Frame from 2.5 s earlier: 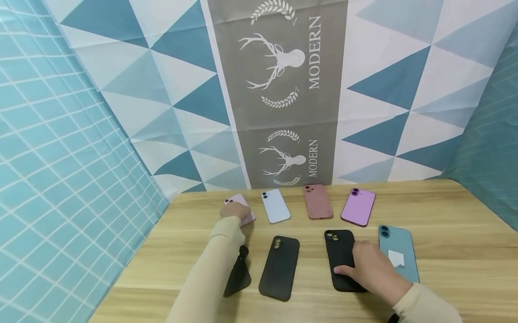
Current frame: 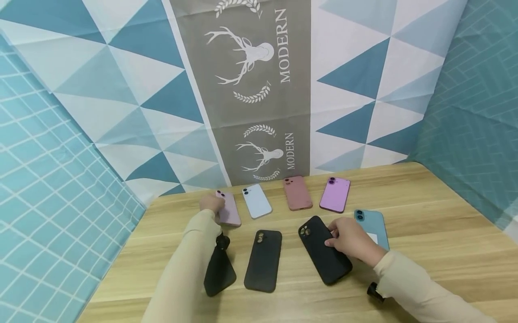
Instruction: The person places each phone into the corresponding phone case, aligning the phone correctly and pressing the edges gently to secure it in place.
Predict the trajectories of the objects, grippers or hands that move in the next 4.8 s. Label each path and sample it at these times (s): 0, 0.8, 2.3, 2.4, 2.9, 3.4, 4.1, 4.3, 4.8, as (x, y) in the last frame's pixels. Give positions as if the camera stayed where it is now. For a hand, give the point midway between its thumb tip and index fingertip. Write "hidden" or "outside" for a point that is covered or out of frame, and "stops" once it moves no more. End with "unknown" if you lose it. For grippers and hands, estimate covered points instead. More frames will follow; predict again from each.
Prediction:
pale pink phone: (228, 208) (242, 207) (278, 216) (279, 217) (283, 215) (286, 215) (278, 203) (277, 200) (281, 199)
black case with square camera cutout: (325, 249) (318, 248) (287, 214) (287, 215) (287, 214) (288, 215) (278, 203) (278, 200) (281, 199)
left hand: (214, 206) (229, 205) (264, 217) (265, 218) (267, 215) (266, 210) (260, 201) (258, 199) (260, 196)
right hand: (324, 240) (318, 238) (298, 207) (298, 207) (297, 206) (297, 210) (290, 229) (293, 228) (292, 226)

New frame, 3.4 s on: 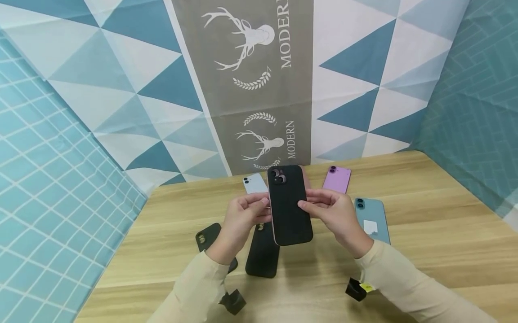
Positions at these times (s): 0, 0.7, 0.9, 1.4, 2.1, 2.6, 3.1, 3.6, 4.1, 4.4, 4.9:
pale pink phone: (288, 205) (280, 193) (279, 190) (282, 189) (285, 181) (284, 183) (293, 191) (292, 192) (290, 199) (288, 197) (291, 205)
black case with square camera cutout: (290, 205) (280, 193) (279, 190) (282, 189) (285, 181) (284, 183) (293, 191) (292, 192) (290, 199) (288, 197) (291, 205)
left hand: (267, 201) (261, 192) (259, 189) (261, 186) (275, 214) (277, 215) (282, 224) (282, 227) (275, 220) (275, 216) (276, 225)
right hand: (298, 200) (291, 219) (294, 218) (294, 216) (299, 207) (298, 209) (301, 205) (302, 206) (299, 212) stops

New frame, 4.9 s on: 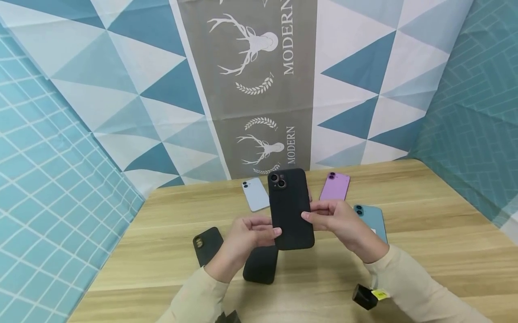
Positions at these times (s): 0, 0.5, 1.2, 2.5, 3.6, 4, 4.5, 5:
pale pink phone: (291, 209) (289, 217) (288, 221) (291, 237) (295, 247) (291, 251) (294, 251) (296, 256)
black case with square camera cutout: (291, 209) (289, 217) (288, 221) (291, 237) (295, 247) (291, 251) (294, 251) (296, 256)
right hand: (298, 215) (296, 225) (295, 221) (297, 227) (298, 223) (295, 217) (296, 217) (296, 221)

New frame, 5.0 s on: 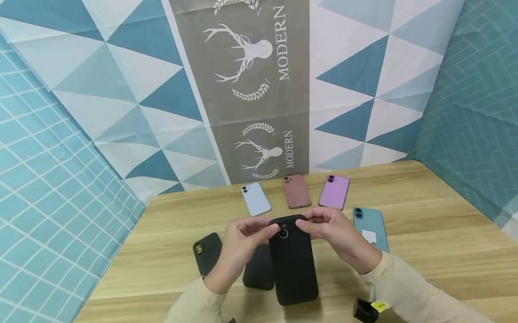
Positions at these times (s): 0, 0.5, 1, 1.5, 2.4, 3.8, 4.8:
pale pink phone: (293, 259) (295, 263) (294, 260) (299, 257) (297, 246) (288, 236) (284, 225)
black case with square camera cutout: (293, 259) (295, 263) (294, 260) (299, 257) (297, 246) (288, 236) (284, 225)

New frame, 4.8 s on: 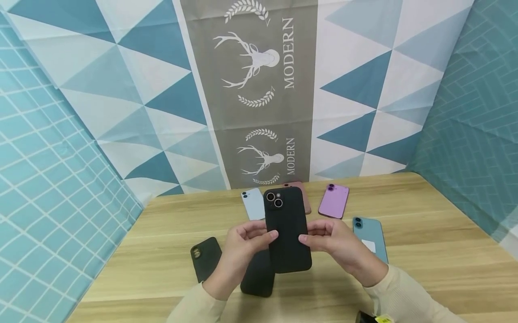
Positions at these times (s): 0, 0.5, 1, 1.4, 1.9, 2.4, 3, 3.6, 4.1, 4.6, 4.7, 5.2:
pale pink phone: (287, 230) (287, 220) (287, 211) (285, 206) (231, 193) (223, 205) stops
black case with square camera cutout: (287, 230) (287, 220) (287, 211) (285, 206) (231, 193) (223, 205) stops
left hand: (271, 231) (274, 233) (272, 230) (270, 233) (217, 210) (209, 217) (210, 223) (210, 227) (210, 224) (211, 225) (211, 224) (226, 226)
right hand: (293, 236) (293, 230) (293, 232) (294, 226) (318, 225) (329, 218) (331, 217) (354, 228) (366, 236) (359, 245) stops

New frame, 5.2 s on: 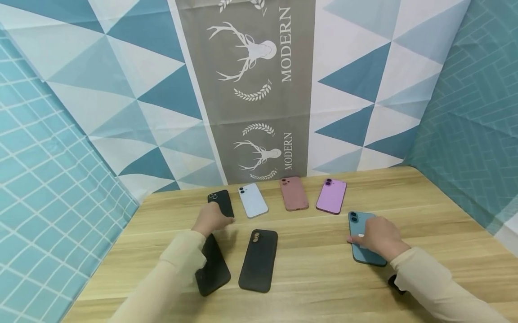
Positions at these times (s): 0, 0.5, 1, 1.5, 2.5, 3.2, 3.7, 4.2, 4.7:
black case with vertical camera cutout: (258, 260) (258, 260) (261, 261) (261, 258) (257, 259) (279, 253) (290, 237) (295, 232) (291, 222)
teal phone with white sticker: (367, 239) (365, 241) (361, 239) (360, 237) (355, 238) (332, 238) (320, 225) (311, 219) (302, 221)
left hand: (223, 223) (258, 259) (262, 263) (259, 259) (255, 254) (270, 247) (275, 234) (277, 229) (272, 221)
right hand: (357, 244) (358, 245) (358, 242) (356, 237) (350, 233) (330, 232) (325, 221) (318, 219) (312, 222)

